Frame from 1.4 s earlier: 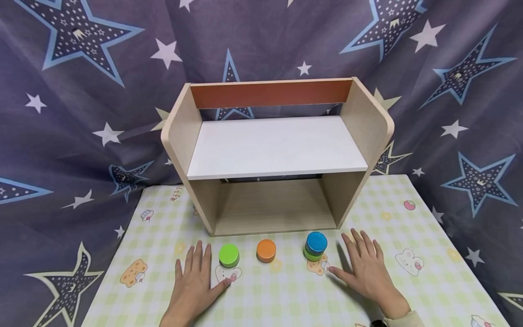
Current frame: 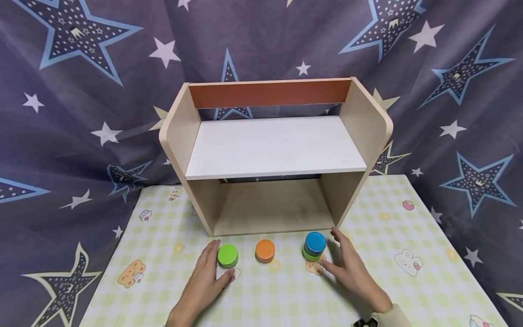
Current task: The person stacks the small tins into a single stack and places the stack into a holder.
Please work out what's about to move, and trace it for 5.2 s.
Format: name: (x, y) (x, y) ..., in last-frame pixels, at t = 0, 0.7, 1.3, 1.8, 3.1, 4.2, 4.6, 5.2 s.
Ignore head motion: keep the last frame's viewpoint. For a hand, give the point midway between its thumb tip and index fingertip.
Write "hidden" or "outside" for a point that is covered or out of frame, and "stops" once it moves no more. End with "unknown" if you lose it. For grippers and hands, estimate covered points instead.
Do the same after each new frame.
green round tin: (228, 255) (228, 255) (228, 256) (228, 255) (240, 249) (256, 243) (261, 240) (269, 236)
left hand: (220, 253) (221, 251) (221, 251) (221, 250) (234, 244) (249, 238) (255, 236) (262, 232)

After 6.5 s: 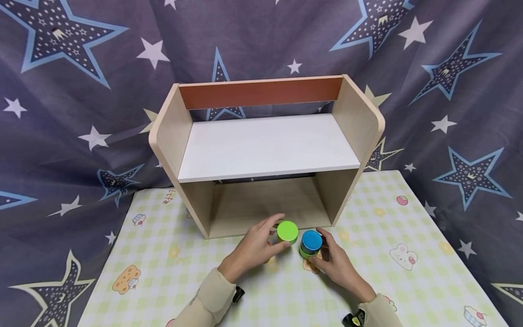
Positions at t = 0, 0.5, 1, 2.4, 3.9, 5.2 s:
green round tin: (287, 233) (294, 230) (305, 230) (313, 235) stops
left hand: (281, 228) (288, 226) (299, 225) (308, 230) (263, 232) (255, 245)

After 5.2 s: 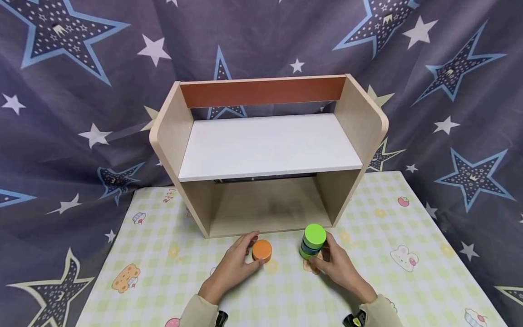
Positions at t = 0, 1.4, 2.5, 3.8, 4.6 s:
orange round tin: (261, 251) (262, 251) (263, 244) (272, 235) (279, 230)
left hand: (256, 245) (256, 245) (259, 238) (266, 231) (272, 226)

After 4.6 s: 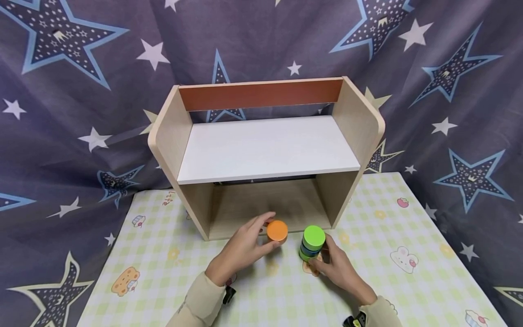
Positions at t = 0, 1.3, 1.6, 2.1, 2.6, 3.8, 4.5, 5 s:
orange round tin: (277, 232) (294, 228) (297, 227) (307, 228) (314, 229) stops
left hand: (271, 227) (288, 222) (292, 223) (302, 225) (308, 224) (304, 226) (293, 235) (295, 241)

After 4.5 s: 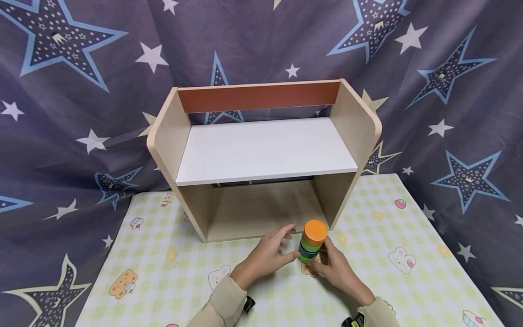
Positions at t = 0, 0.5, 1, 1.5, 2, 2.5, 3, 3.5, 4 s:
green round tin: (312, 243) (312, 243) (312, 243) (312, 243) (312, 243) (312, 243) (308, 243) (297, 244) (288, 245)
orange round tin: (315, 233) (315, 233) (315, 233) (315, 233) (315, 233) (314, 233) (310, 232) (299, 233) (290, 232)
blue tin with green base: (308, 252) (308, 252) (308, 252) (308, 252) (308, 252) (308, 252) (305, 252) (295, 254) (287, 254)
left hand: (291, 237) (294, 242) (295, 243) (297, 244) (297, 243) (299, 244) (295, 244) (285, 246) (277, 245)
right hand: (302, 248) (301, 247) (302, 246) (303, 247) (304, 247) (304, 246) (299, 246) (292, 246) (284, 246)

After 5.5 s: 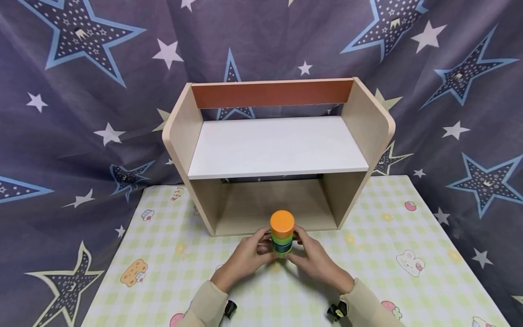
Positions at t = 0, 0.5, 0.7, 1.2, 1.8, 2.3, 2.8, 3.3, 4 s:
green round tin: (282, 238) (283, 231) (283, 230) (285, 226) (286, 221) (288, 215) (289, 208) (289, 200) (290, 185)
orange round tin: (282, 224) (284, 217) (284, 215) (286, 210) (288, 204) (289, 196) (292, 189) (291, 180) (291, 163)
blue tin with green base: (282, 248) (282, 242) (283, 241) (284, 237) (285, 233) (287, 228) (288, 222) (287, 215) (288, 202)
left hand: (271, 239) (272, 233) (272, 232) (273, 229) (273, 225) (274, 221) (275, 216) (273, 211) (274, 198)
right hand: (278, 239) (280, 233) (280, 232) (282, 229) (283, 225) (286, 220) (288, 215) (287, 209) (288, 196)

